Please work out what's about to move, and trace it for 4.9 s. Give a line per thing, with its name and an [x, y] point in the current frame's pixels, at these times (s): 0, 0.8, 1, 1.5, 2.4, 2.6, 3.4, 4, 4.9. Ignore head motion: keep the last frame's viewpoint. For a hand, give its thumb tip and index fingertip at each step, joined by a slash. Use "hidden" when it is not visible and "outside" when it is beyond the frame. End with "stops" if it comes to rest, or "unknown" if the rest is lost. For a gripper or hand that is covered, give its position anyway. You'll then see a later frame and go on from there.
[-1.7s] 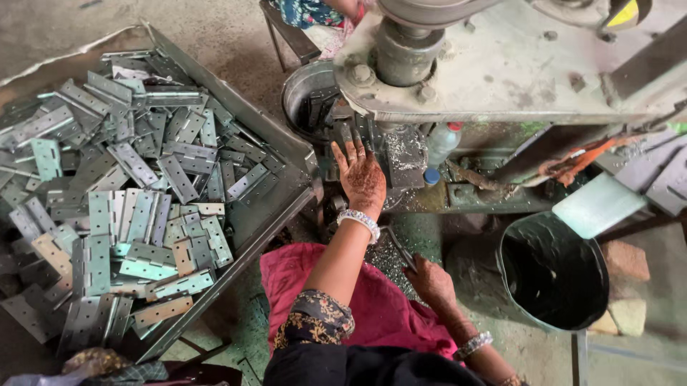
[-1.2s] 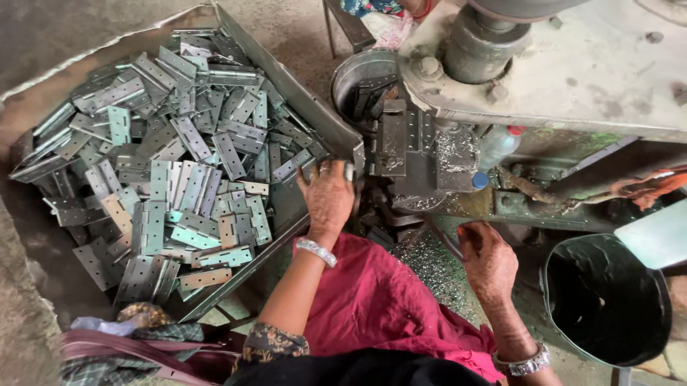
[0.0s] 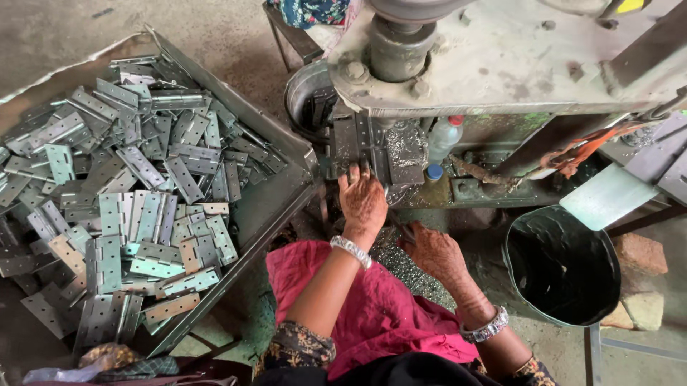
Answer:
bent metal lever handle: [405, 231] [405, 236] [405, 238] [406, 245] [407, 244] [408, 235] [405, 236] [405, 246] [401, 232]
steel hinge: [362, 164] [361, 157] [365, 159] [365, 148] [360, 153] [363, 138] [361, 138] [358, 129] [361, 170]
left hand: [381, 188]/[368, 175] [382, 185]/[368, 167] [381, 185]/[369, 169] [382, 173]/[369, 156] [374, 178]/[369, 163] [373, 171]/[368, 162] [371, 167]/[366, 152] [370, 152]/[365, 135] [382, 191]/[369, 173]
right hand: [402, 245]/[417, 231] [403, 250]/[420, 242] [404, 253]/[422, 248] [407, 254]/[421, 250] [406, 258]/[421, 255] [406, 254]/[424, 251] [405, 255]/[423, 249] [405, 262]/[420, 255] [398, 253]/[419, 235]

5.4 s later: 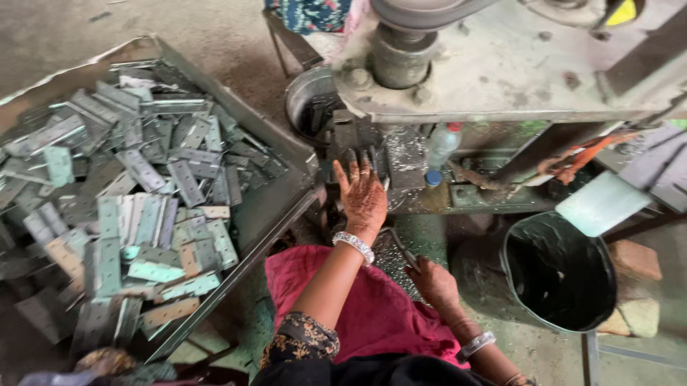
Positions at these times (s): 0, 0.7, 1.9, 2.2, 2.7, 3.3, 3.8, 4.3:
bent metal lever handle: [405, 252] [405, 239] [407, 234] [407, 234] [404, 232] [407, 251] [404, 250] [405, 246]
steel hinge: [363, 158] [363, 143] hidden hidden hidden hidden hidden hidden
steel hinge: hidden hidden [231, 188] [288, 184] [365, 174] [364, 162] [361, 164] [362, 155]
left hand: [383, 182]/[367, 167] [377, 169]/[367, 156] [239, 190]/[229, 181] [278, 197]/[276, 181] [374, 202]/[375, 188] [383, 190]/[369, 173] [379, 189]/[368, 176] [377, 182]/[369, 169]
right hand: [404, 267]/[419, 265] [406, 257]/[423, 252] [420, 230]/[426, 219] [414, 230]/[421, 221] [413, 227]/[421, 220] [405, 261]/[422, 263] [401, 262]/[416, 262] [404, 258]/[420, 253]

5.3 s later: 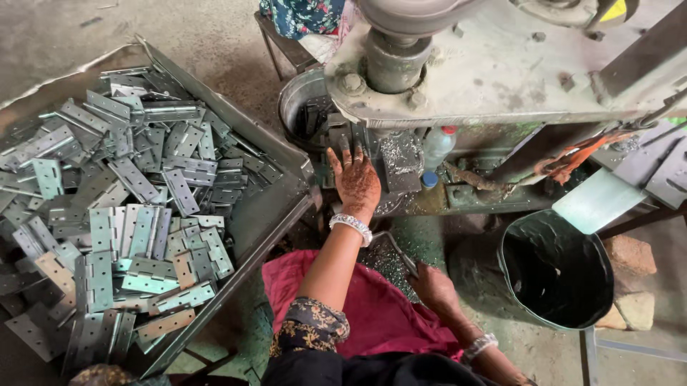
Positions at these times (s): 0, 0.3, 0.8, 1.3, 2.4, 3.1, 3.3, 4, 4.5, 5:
bent metal lever handle: [404, 257] [401, 241] [404, 243] [404, 238] [404, 250] [404, 257] [405, 252] [406, 253] [405, 235] [406, 240]
steel hinge: [355, 143] [359, 157] [368, 159] [364, 158] [357, 161] [356, 144] [354, 147] [358, 142] hidden hidden
steel hinge: [180, 192] [180, 192] [180, 192] [180, 192] [180, 192] [180, 192] [180, 192] [180, 192] [180, 192] [340, 208]
left hand: [368, 167]/[362, 149] [377, 187]/[363, 168] [392, 176]/[381, 175] [382, 182]/[365, 172] [374, 186]/[366, 173] [370, 172]/[363, 157] [369, 177]/[363, 163] [377, 164]/[368, 147] [187, 186]/[169, 184] [331, 213]/[333, 199]
right hand: [404, 263]/[417, 256] [409, 255]/[423, 240] [401, 256]/[413, 241] [403, 253]/[417, 248] [400, 266]/[417, 258] [401, 262]/[419, 258] [402, 262]/[417, 257] [405, 266]/[417, 262] [415, 239]/[424, 233] [406, 242]/[415, 234]

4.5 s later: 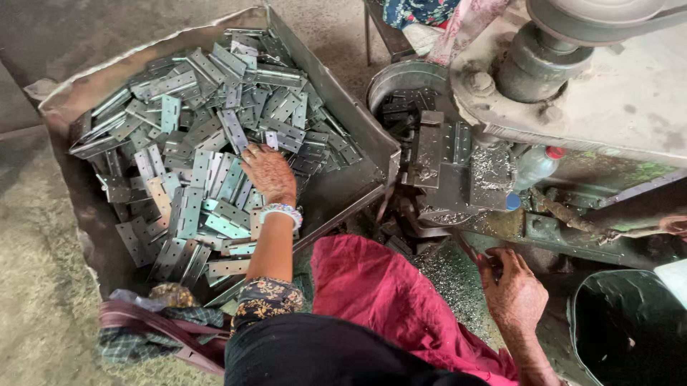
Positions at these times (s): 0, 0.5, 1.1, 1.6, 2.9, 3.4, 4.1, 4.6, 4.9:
bent metal lever handle: [470, 251] [471, 256] [460, 258] [459, 269] [466, 256] [461, 257] [460, 264] [463, 258] [461, 264]
steel hinge: [233, 130] [412, 206] [441, 162] [444, 154] [438, 203] [438, 183] [441, 162] [443, 143] [444, 147]
left hand: [273, 149]/[258, 143] [400, 209]/[405, 195] [451, 193]/[439, 172] [454, 189]/[444, 170] [433, 223]/[440, 210] [456, 204]/[439, 192] [454, 193]/[444, 172] [450, 180]/[444, 162] [448, 185]/[444, 164]
right hand: [481, 258]/[492, 255] [470, 258]/[482, 253] [454, 275]/[468, 273] [457, 275]/[473, 278] [479, 252]/[490, 245] [455, 272]/[476, 260] [457, 278]/[477, 279] [460, 277]/[480, 279] [456, 280]/[475, 283]

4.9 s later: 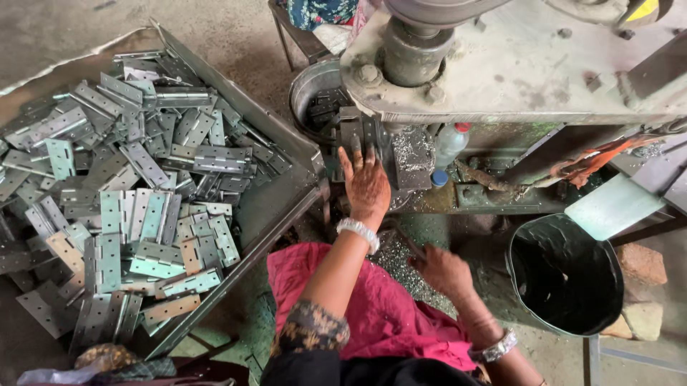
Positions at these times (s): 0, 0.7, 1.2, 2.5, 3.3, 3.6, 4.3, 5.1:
bent metal lever handle: [411, 246] [424, 228] [410, 228] [408, 244] [406, 248] [406, 256] [403, 238] [401, 232]
steel hinge: hidden hidden [237, 157] [369, 158] [365, 144] [364, 142] [369, 155] [363, 162]
left hand: [381, 174]/[374, 155] [244, 167]/[241, 161] [250, 171]/[250, 165] [384, 183]/[375, 172] [378, 173]/[370, 158] [376, 160]/[371, 147] [376, 179]/[371, 174] [382, 185]/[370, 164]
right hand: [409, 262]/[427, 261] [420, 236]/[429, 224] [415, 237]/[425, 224] [408, 258]/[424, 252] [405, 268]/[421, 262] [407, 273]/[421, 272] [402, 246]/[419, 240] [409, 258]/[425, 248]

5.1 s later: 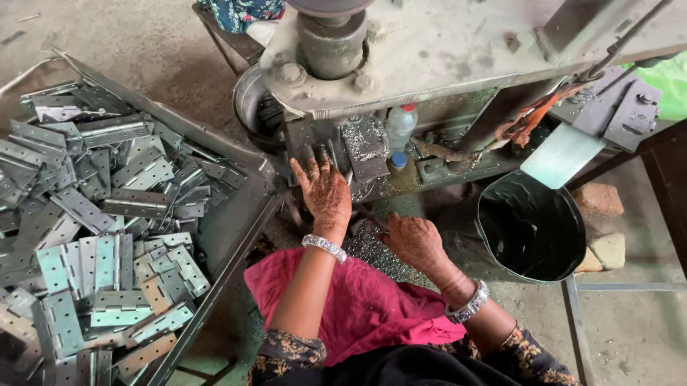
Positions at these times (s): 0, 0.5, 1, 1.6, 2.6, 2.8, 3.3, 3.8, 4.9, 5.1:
bent metal lever handle: [372, 219] [357, 220] [382, 242] [388, 237] [371, 212] [372, 213] [369, 213] [374, 216] [384, 238] [385, 234]
steel hinge: [320, 158] [318, 152] [317, 148] [315, 138] hidden hidden hidden hidden hidden hidden
steel hinge: hidden hidden hidden hidden [199, 185] [198, 189] [199, 202] [304, 179] [324, 146] [320, 143]
left hand: [343, 177]/[327, 159] [327, 173]/[316, 160] [336, 169]/[326, 152] [337, 169]/[330, 150] [223, 187]/[206, 172] [223, 197]/[215, 179] [214, 211]/[211, 198] [305, 205]/[311, 184] [348, 173]/[334, 158] [340, 170]/[332, 158]
right hand: [384, 242]/[399, 229] [372, 245]/[382, 247] [382, 250]/[393, 247] [388, 254]/[401, 247] [384, 218]/[389, 208] [380, 217]/[385, 206] [381, 218]/[386, 208] [380, 218]/[389, 209] [384, 250]/[399, 249] [385, 246]/[400, 242]

